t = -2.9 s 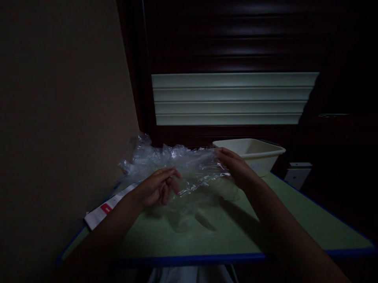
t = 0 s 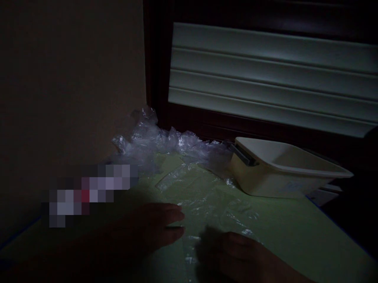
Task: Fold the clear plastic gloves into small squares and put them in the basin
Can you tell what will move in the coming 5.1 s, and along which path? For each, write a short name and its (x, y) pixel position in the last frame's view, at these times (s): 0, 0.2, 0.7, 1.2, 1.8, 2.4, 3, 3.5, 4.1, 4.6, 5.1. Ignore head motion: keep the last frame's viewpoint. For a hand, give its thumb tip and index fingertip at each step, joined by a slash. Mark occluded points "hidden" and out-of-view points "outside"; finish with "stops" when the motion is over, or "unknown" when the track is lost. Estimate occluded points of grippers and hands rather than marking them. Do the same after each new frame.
right hand: (214, 282)/(198, 277) (216, 272)/(204, 276) (206, 212)/(213, 223) (215, 216)/(204, 215) (218, 224)/(202, 221) (217, 238)/(204, 238) (215, 257)/(206, 260) (209, 281)/(199, 275) (209, 244)/(206, 258) (224, 228)/(218, 229) (204, 253)/(192, 252)

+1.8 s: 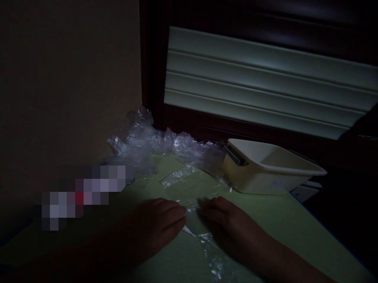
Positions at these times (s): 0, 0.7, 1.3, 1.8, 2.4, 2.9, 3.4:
left hand: (185, 218)/(187, 224) (183, 232)/(189, 235) (175, 245)/(179, 252) (179, 244)/(178, 255) (185, 245)/(184, 253) (181, 247)/(182, 256) (183, 239)/(182, 250)
right hand: (212, 220)/(197, 218) (211, 233)/(198, 234) (208, 250)/(201, 253) (203, 271)/(194, 267) (203, 238)/(200, 251) (217, 223)/(211, 224) (199, 247)/(188, 247)

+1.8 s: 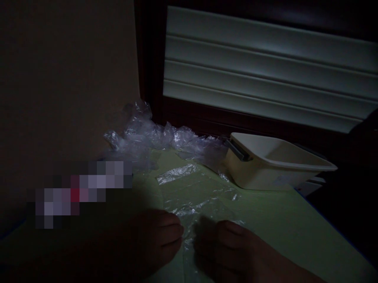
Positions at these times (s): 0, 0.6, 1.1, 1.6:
right hand: (203, 271)/(193, 266) (203, 237)/(200, 250) (218, 221)/(212, 223) (199, 245)/(187, 245)

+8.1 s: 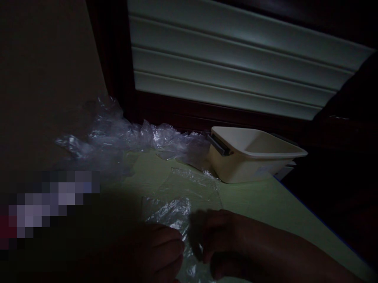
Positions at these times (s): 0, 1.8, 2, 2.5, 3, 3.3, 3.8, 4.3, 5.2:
right hand: (212, 274)/(201, 282) (191, 247)/(189, 262) (191, 248)/(189, 255) (190, 255)/(184, 254) (198, 247)/(178, 246) (226, 215)/(215, 227) (222, 225)/(207, 229) (220, 224)/(208, 228) (218, 231)/(213, 242)

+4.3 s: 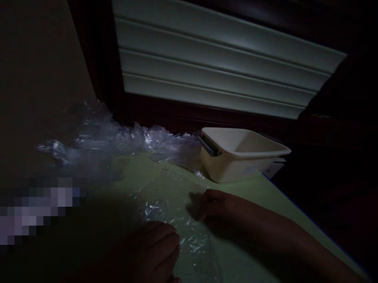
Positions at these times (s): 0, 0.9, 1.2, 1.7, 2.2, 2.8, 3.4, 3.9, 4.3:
clear plastic glove: (176, 214) (176, 215) (174, 214) (174, 215) (171, 210) (171, 211) (170, 209) (169, 206) (169, 205)
left hand: (183, 269)/(182, 253) (180, 263)/(183, 254) (181, 260)/(181, 256) (178, 266)/(179, 261) (179, 263)/(177, 260) (177, 267)/(179, 260) (178, 263)/(177, 260) unknown
right hand: (210, 224)/(198, 230) (208, 231)/(203, 243) (209, 243)/(201, 243) (207, 236)/(206, 246) (204, 222)/(202, 229) (207, 246)/(197, 247) (199, 230)/(190, 220) (201, 220)/(192, 226) (196, 228)/(188, 234)

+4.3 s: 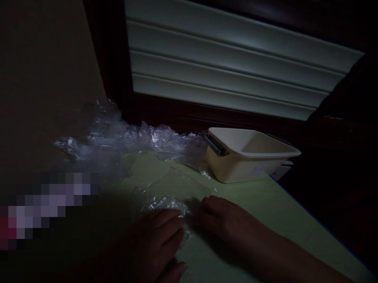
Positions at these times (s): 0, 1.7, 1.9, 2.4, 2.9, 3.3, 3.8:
clear plastic glove: (176, 202) (173, 229) (174, 229) (174, 231) (175, 233) (173, 235) (175, 239)
left hand: (184, 254)/(188, 238) (142, 225)/(142, 233) (141, 223)/(146, 229) (144, 193)/(152, 185) (147, 198)/(154, 180) (146, 195)/(151, 199) (146, 196)/(154, 202)
right hand: (202, 226)/(195, 231) (206, 214)/(191, 216) (204, 212)/(191, 214) (201, 190)/(197, 187) (200, 188)/(196, 178) (201, 193)/(196, 184) (204, 193)/(201, 196)

